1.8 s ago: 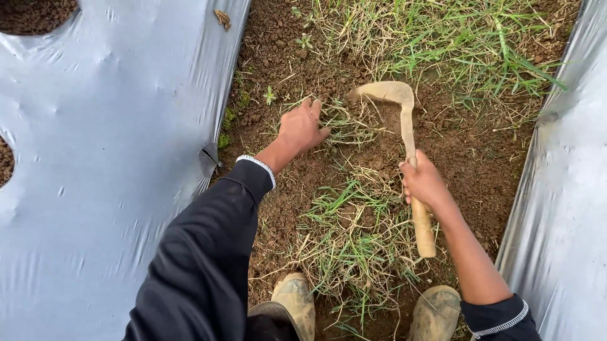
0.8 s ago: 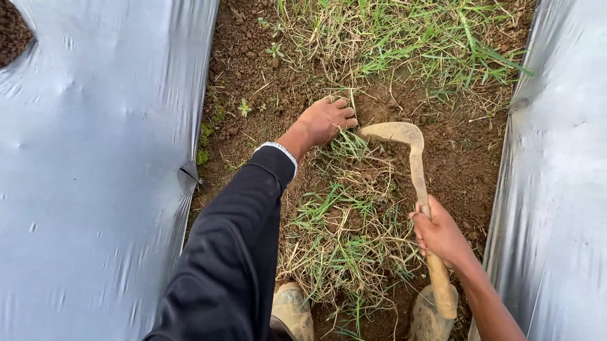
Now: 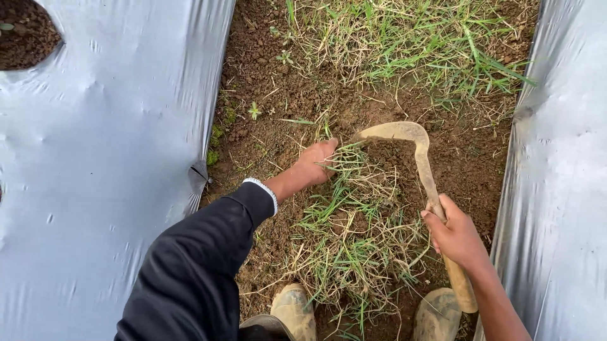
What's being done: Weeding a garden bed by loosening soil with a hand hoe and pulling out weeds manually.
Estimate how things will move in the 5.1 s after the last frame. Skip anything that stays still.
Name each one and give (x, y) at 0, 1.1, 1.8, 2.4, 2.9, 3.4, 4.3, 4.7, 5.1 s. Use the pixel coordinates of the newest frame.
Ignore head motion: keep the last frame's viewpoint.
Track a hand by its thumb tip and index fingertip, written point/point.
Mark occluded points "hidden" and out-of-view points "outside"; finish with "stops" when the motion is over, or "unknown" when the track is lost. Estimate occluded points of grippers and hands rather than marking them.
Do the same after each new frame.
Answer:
curved hand hoe with wooden handle: (431, 190) (413, 132) (418, 171) (405, 143) (400, 135) (391, 148) (393, 171) (396, 177) (404, 154)
small clump of loose grass weeds: (347, 165) (333, 171) hidden hidden hidden hidden hidden hidden hidden
left hand: (337, 171)/(334, 156) (320, 136)/(309, 113) (343, 153)/(341, 128) (340, 163)/(338, 140) (338, 162)/(336, 140) (338, 162)/(336, 140) (341, 150)/(338, 114) (344, 156)/(343, 116) (341, 167)/(343, 140)
right hand: (429, 218)/(426, 217) (403, 161)/(399, 154) (412, 191)/(407, 189) (397, 157)/(394, 157) (392, 150)/(391, 147) (386, 163)/(384, 160) (390, 183)/(388, 178) (390, 191)/(385, 187) (394, 171)/(391, 170)

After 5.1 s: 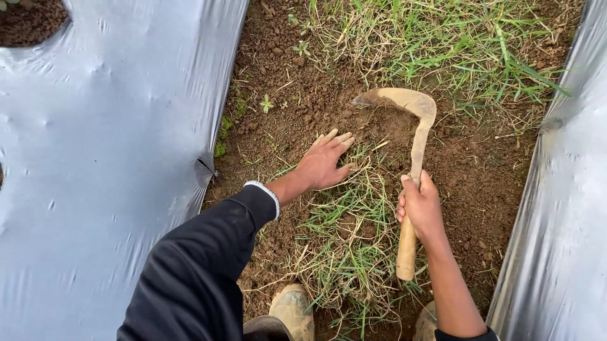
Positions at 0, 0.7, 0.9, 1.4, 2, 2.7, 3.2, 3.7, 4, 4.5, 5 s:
curved hand hoe with wooden handle: (417, 161) (411, 126) (390, 111) (386, 121) (394, 148) (389, 167) (439, 123) (415, 132) (394, 165) (442, 163) (393, 102)
left hand: (350, 169)/(354, 141) (335, 167)/(337, 134) (335, 167)/(338, 134) (334, 167)/(337, 133) (333, 167)/(337, 133) (343, 128)/(334, 98) (348, 155)/(353, 137) (336, 137)/(337, 123) (338, 125)/(328, 97) (356, 155)/(355, 140) (267, 112)/(267, 108)
right hand: (405, 178)/(402, 176) (400, 145)/(397, 142) (382, 130)/(385, 124) (377, 140)/(386, 133) (388, 166)/(394, 157) (389, 184)/(388, 178) (423, 149)/(419, 147) (403, 152)/(401, 146) (390, 181)/(391, 175) (430, 183)/(427, 186) (374, 128)/(373, 121)

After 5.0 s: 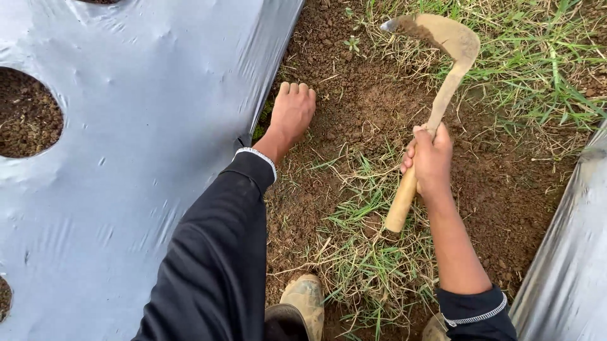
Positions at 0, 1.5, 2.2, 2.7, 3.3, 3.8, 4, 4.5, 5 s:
curved hand hoe with wooden handle: (439, 109) (380, 179) (470, 163) (479, 170) (482, 189) outside outside (563, 147) (582, 143)
left hand: (305, 103)/(304, 99) (312, 137)/(310, 143) (357, 150)/(352, 142) (386, 164)/(389, 150) (404, 163)/(397, 131) (410, 171)/(408, 142) (419, 178)/(419, 142) (522, 164)/(517, 144) (560, 109)/(556, 90)
right hand: (416, 132)/(415, 125) (380, 200)/(379, 193) (455, 177)/(453, 174) (463, 186)/(456, 184) (483, 214)/(480, 216) outside outside (538, 154)/(532, 154) (556, 155)/(559, 145)

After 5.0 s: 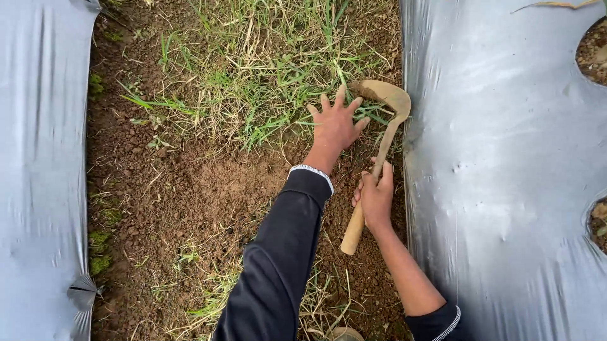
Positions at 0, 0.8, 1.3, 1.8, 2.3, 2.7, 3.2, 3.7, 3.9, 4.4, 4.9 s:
curved hand hoe with wooden handle: (383, 152) (384, 155) (377, 170) (376, 179) (364, 223) (402, 180) (385, 171) (395, 185) (402, 176) (402, 169) (383, 182)
left hand: (366, 119)/(359, 100) (328, 135)/(326, 134) (329, 137)/(325, 144) (315, 140)/(314, 144) (347, 152)/(345, 126) (325, 144)/(319, 128) (314, 158)/(310, 135) (326, 167)/(312, 136) (342, 172)/(325, 130) (346, 134)/(341, 120) (339, 133)/(337, 128)
right hand: (366, 174)/(370, 159) (369, 175)/(370, 168) (362, 191)/(363, 186) (362, 200)/(363, 195) (352, 242)/(352, 238) (380, 204)/(383, 196) (369, 193)/(371, 185) (376, 208)/(378, 201) (384, 196)/(387, 189) (384, 185)/(380, 184) (369, 198)/(366, 194)

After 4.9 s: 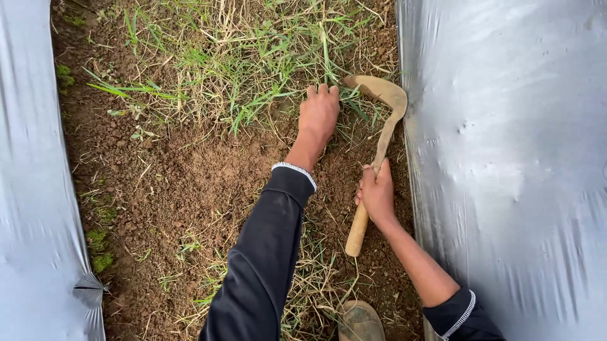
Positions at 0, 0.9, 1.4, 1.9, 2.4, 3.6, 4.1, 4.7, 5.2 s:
curved hand hoe with wooden handle: (381, 152) (385, 150) (362, 165) (357, 179) (359, 180) (337, 224) (397, 176) (413, 170) (414, 170)
tuft of green grass with roots: (340, 97) (329, 114) (316, 131) (308, 143) (303, 143) (304, 158) (298, 185) (286, 176) hidden
left hand: (334, 105)/(331, 100) (318, 117)/(313, 111) (307, 129)/(306, 119) (297, 144)/(296, 134) (292, 146)/(282, 124) (311, 161)/(308, 144) (293, 198)/(299, 188) (339, 136)/(329, 132) (324, 135)/(324, 134)
right hand: (367, 169)/(364, 166) (369, 170)/(367, 164) (348, 180)/(346, 176) (345, 194)/(344, 192) (347, 195)/(346, 193) (329, 243)/(327, 241) (375, 199)/(375, 194) (392, 194)/(390, 192) (389, 194)/(387, 188)

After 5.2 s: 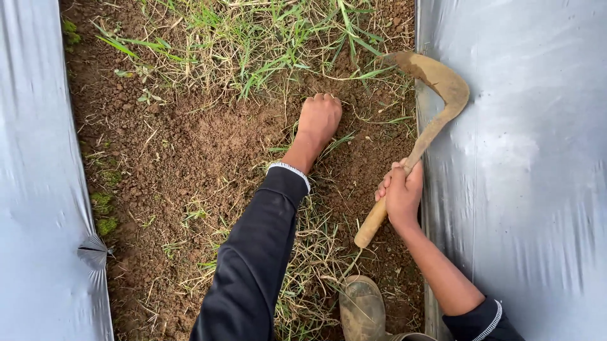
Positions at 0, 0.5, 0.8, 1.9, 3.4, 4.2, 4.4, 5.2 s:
curved hand hoe with wooden handle: (423, 143) (392, 151) (377, 162) (354, 203) (361, 188) (363, 186) (362, 176) (383, 150)
left hand: (331, 110)/(331, 109) (308, 123)/(300, 114) (324, 116)/(315, 112) (299, 132)/(289, 128) (313, 142)/(305, 123) (311, 147)/(304, 121) (317, 153)/(311, 133) (301, 162)/(295, 155)
right hand: (396, 167)/(394, 162) (378, 170)/(373, 165) (365, 180)/(362, 177) (344, 221)/(340, 219) (348, 206)/(346, 203) (351, 203)/(350, 197) (349, 191)/(349, 187) (366, 170)/(365, 168)

